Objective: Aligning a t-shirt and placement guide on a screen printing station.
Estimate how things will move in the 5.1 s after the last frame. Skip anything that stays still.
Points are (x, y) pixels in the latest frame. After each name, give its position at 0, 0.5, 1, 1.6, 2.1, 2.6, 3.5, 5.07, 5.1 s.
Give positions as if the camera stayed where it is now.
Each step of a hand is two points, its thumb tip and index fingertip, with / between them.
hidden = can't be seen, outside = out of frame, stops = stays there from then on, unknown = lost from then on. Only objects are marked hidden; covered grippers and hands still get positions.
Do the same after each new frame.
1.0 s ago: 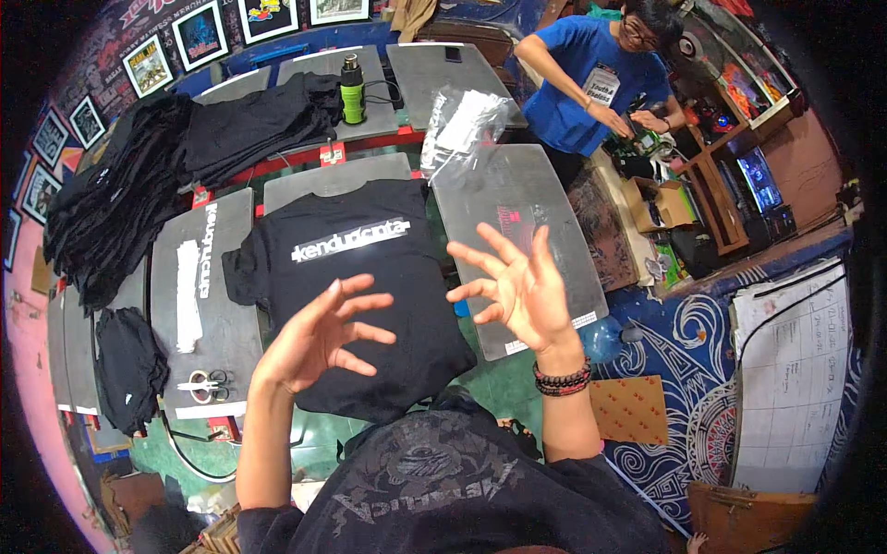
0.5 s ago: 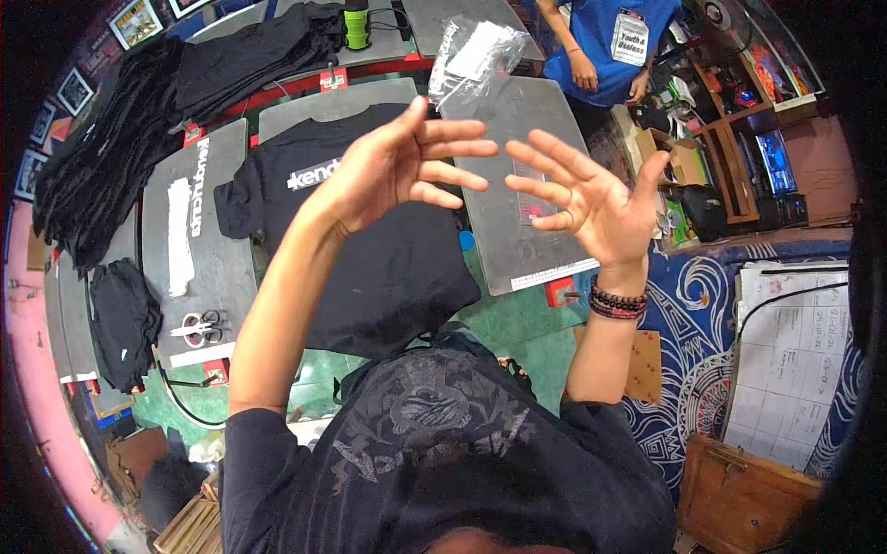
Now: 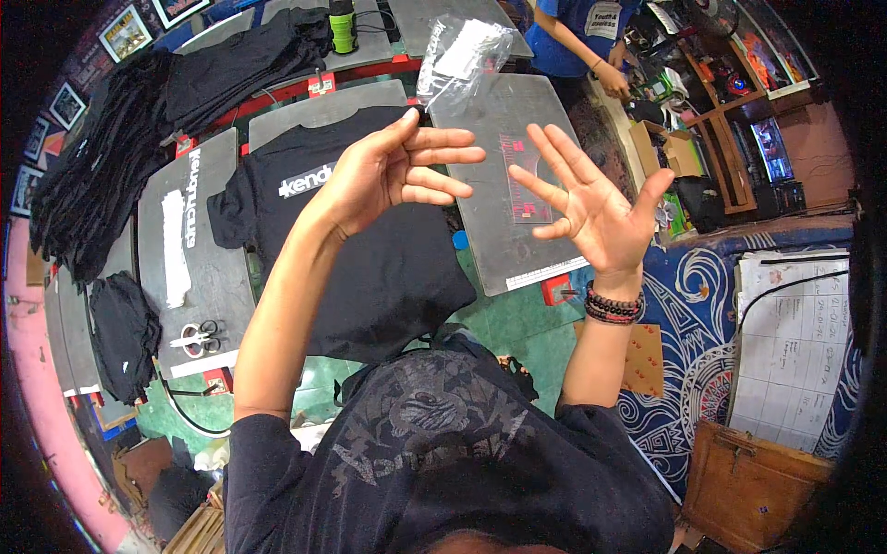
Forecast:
black t-shirt with white kenduricinta lettering: (363, 238) (363, 238) (363, 238) (363, 238) (363, 238) (363, 238) (350, 244) (347, 232) (346, 230)
left hand: (412, 107)/(467, 139) (452, 192)/(480, 215) (384, 273)/(409, 282) (376, 287)/(396, 292) (362, 282)/(383, 285) (330, 310)/(351, 318) (308, 366)/(313, 361) (317, 364)/(316, 369) (317, 363)/(317, 368)
right hand: (681, 171)/(546, 132) (692, 305)/(720, 170) (685, 306)/(751, 164) (700, 318)/(780, 151) (698, 294)/(776, 126) (566, 166)/(570, 105) (488, 325)/(500, 320) (507, 239)/(514, 217) (507, 238)/(513, 217)

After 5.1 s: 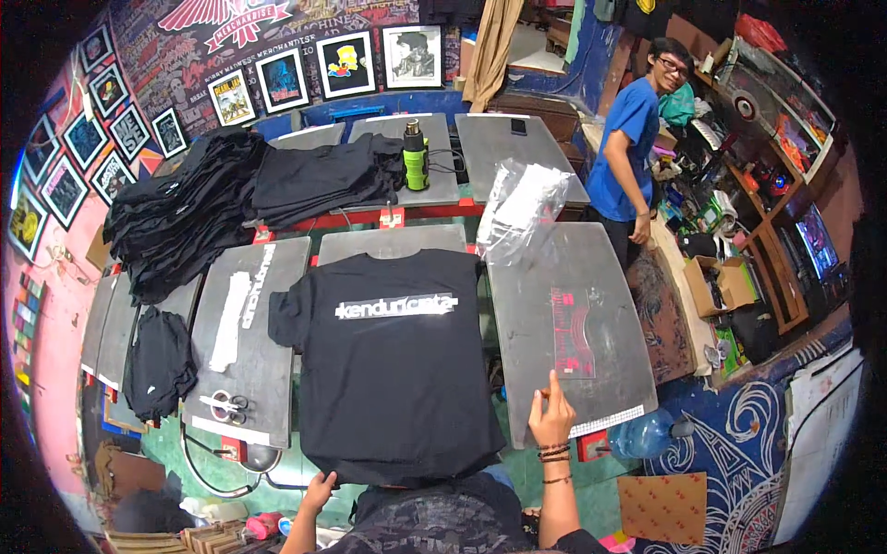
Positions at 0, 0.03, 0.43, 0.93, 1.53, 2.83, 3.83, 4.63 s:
left hand: (335, 472)/(333, 477) (336, 472)/(334, 477) (335, 471)/(335, 475) (335, 471)/(336, 478) (334, 471)/(335, 480) (369, 414)/(328, 379) (365, 411)/(346, 391) unknown
right hand: (542, 392)/(551, 371) (542, 391)/(551, 370) (546, 386)/(557, 364) (547, 383)/(556, 362) (548, 382)/(555, 362) (543, 389)/(556, 370) (548, 385)/(564, 364) (514, 389)/(520, 378)

